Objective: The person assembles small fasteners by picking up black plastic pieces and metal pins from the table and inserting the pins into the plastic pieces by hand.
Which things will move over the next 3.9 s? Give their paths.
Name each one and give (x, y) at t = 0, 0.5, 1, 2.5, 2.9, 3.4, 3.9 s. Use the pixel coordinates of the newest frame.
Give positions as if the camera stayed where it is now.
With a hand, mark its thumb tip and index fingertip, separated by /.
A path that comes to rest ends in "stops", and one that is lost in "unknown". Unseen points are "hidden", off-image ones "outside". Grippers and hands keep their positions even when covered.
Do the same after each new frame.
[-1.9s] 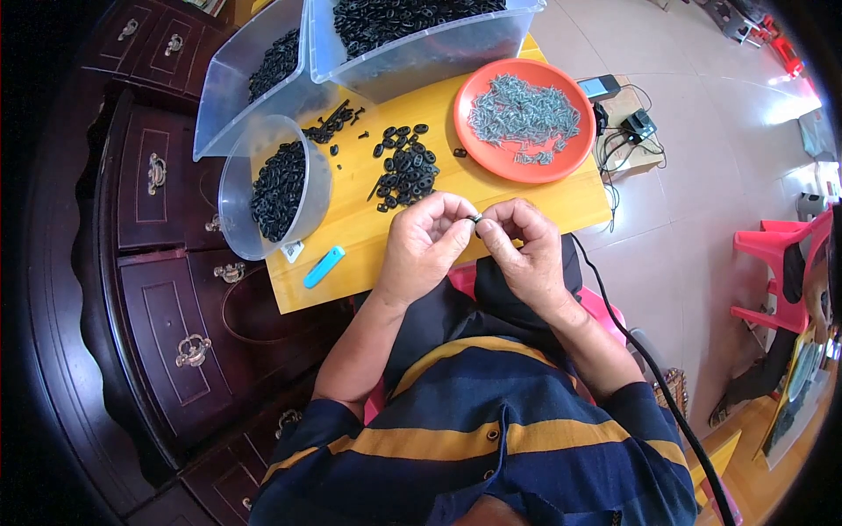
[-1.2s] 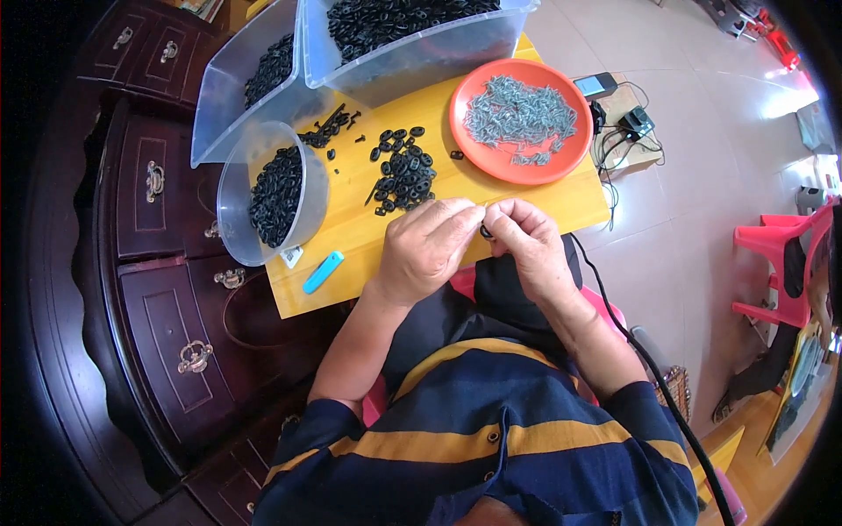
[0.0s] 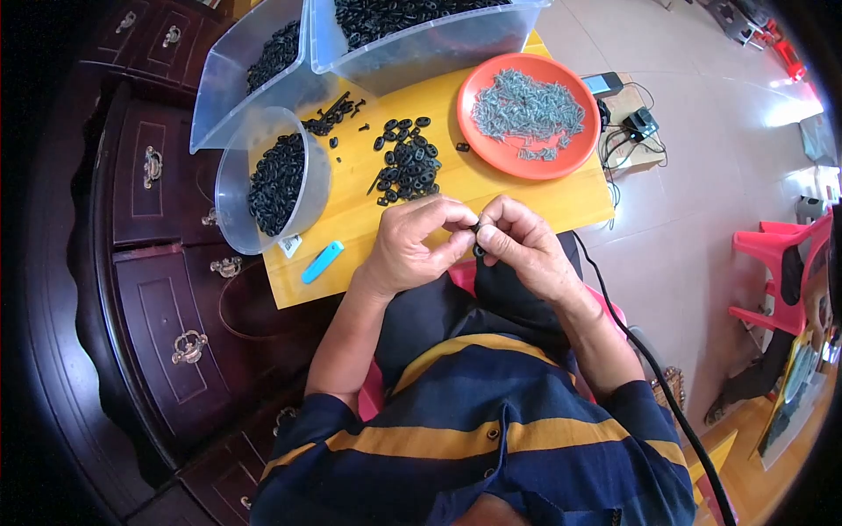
black oval plastic piece: (479, 249) (481, 248) (483, 247) (494, 202) stops
black oval plastic piece: (475, 229) (477, 228) (478, 217) (484, 218) (488, 219) stops
left hand: (466, 234)/(469, 221) (471, 233)/(469, 221) (476, 224)/(470, 216) (475, 216)/(473, 221) (479, 219)/(478, 220) (480, 218)/(480, 221) (486, 216)/(482, 215)

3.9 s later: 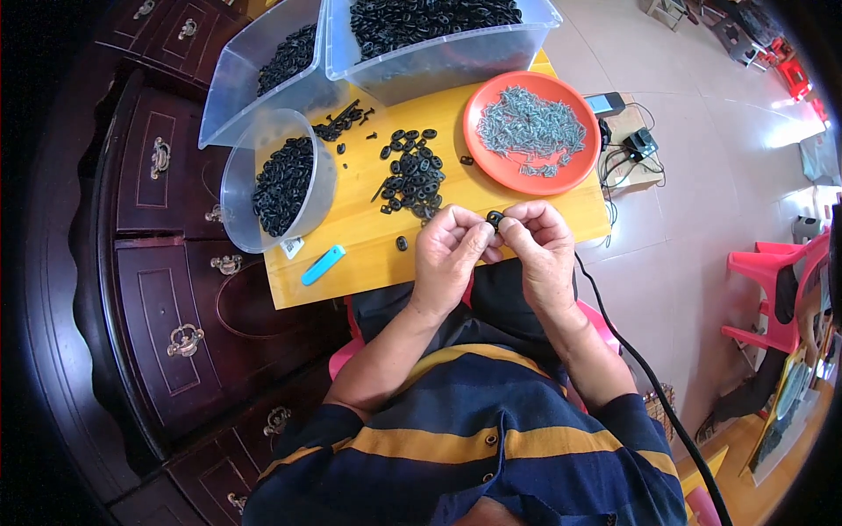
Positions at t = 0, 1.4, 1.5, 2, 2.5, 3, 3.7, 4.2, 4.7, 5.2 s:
black oval plastic piece: (496, 218) (477, 239) (480, 238) (482, 240) (390, 236) hidden hidden hidden hidden hidden
black oval plastic piece: (492, 226) (473, 239) (476, 238) (479, 239) (388, 234) hidden hidden hidden hidden hidden
left hand: (487, 228)/(483, 227) (482, 251)/(481, 232) (486, 250)/(484, 232) (486, 255)/(489, 233) (384, 246)/(392, 241) (305, 160)/(318, 142) (381, 172)/(385, 159) (356, 194)/(357, 179) (386, 138)/(382, 130) (362, 140)/(356, 136)
right hand: (508, 222)/(510, 218) (488, 238)/(498, 232) (491, 237)/(500, 231) (490, 239)/(504, 233) (464, 262)/(471, 260) (468, 262)/(473, 262) stops

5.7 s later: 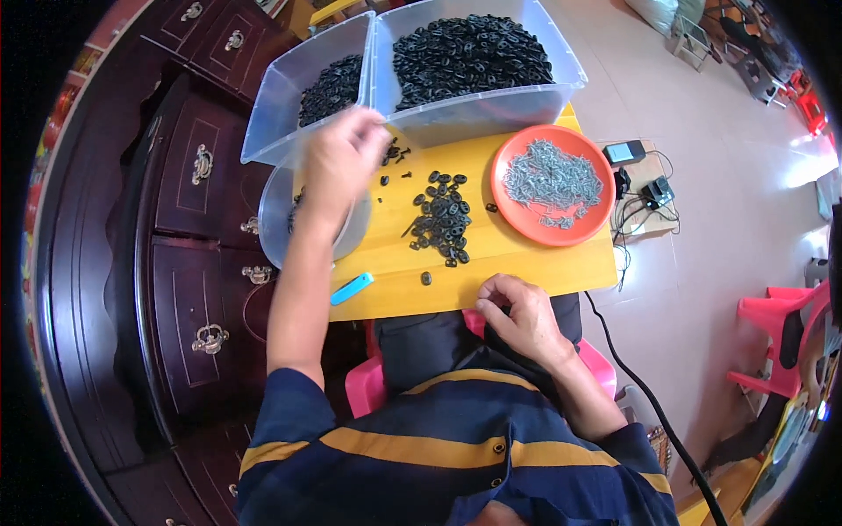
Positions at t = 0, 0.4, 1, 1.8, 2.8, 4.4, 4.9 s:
black oval plastic piece: (491, 208) (483, 203) hidden hidden hidden (500, 274) (494, 287)
left hand: (383, 135)/(380, 122) (485, 210)/(484, 200) (481, 236)/(474, 233) (510, 225)/(508, 221) (543, 207)/(539, 204) (484, 263)/(491, 233) (484, 274)/(499, 250)
right hand: (486, 304)/(490, 301) (483, 307)/(488, 301) (494, 282)/(494, 276) (516, 262)/(510, 267) (469, 298)/(467, 294) (508, 272)/(505, 264) (501, 277)/(497, 276)

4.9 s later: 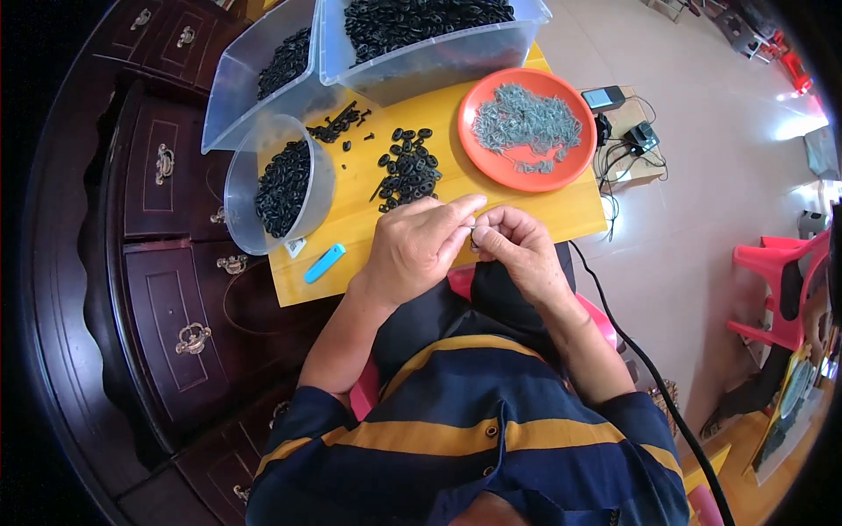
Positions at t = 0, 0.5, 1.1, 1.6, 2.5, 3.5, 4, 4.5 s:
black oval plastic piece: (401, 240) (401, 240) (401, 240) (401, 240) (401, 240) (401, 240) (401, 242) (418, 234)
left hand: (461, 227)/(474, 198) (463, 232)/(457, 231) (485, 171)/(484, 161) (468, 228)/(471, 225) (459, 230)/(458, 232) (393, 252)/(388, 237) (406, 248)/(402, 236) (426, 239)/(424, 224)

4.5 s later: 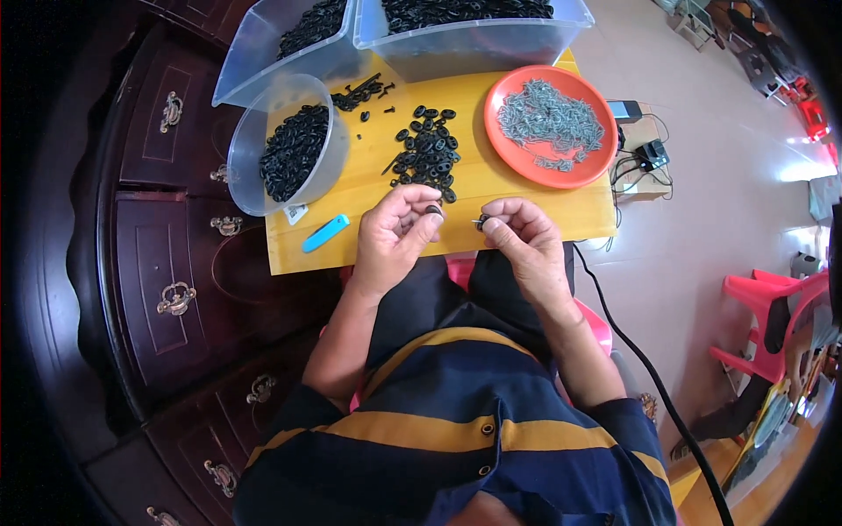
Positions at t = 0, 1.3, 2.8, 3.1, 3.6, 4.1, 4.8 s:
black oval plastic piece: (433, 212) (459, 226) (473, 223) (480, 221) (481, 223) (481, 218) hidden
left hand: (439, 219)/(439, 203) (458, 239)/(463, 213) (479, 241)/(489, 204) (482, 228)/(486, 204) (484, 231)/(487, 211) (485, 228)/(488, 206) (386, 162)/(394, 144)
right hand: (491, 224)/(489, 212) (487, 226)/(483, 216) (484, 225)/(475, 225) (499, 213)/(488, 218) (502, 214)/(492, 223) (499, 213)/(491, 219) (470, 241)/(465, 245)

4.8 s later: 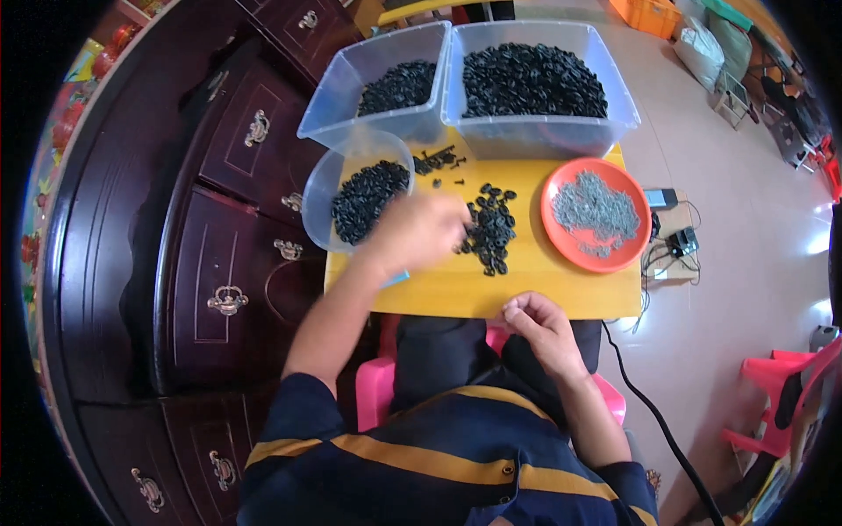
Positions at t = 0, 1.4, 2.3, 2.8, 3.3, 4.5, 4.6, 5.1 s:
black oval plastic piece: hidden (519, 290) (533, 289) (522, 295) (523, 292) (521, 369) (520, 370) (515, 373)
left hand: (454, 229)/(463, 215) (509, 288)/(504, 288) (572, 249)/(570, 245) (591, 238)/(588, 236) (584, 226)/(586, 220) (506, 370)/(507, 363) stops
right hand: (513, 308)/(508, 312) (529, 292)/(522, 289) (544, 280)/(541, 275) (531, 286)/(525, 280) (530, 284)/(524, 279) (528, 370)/(532, 364) (526, 371)/(530, 365) (518, 371)/(525, 367)

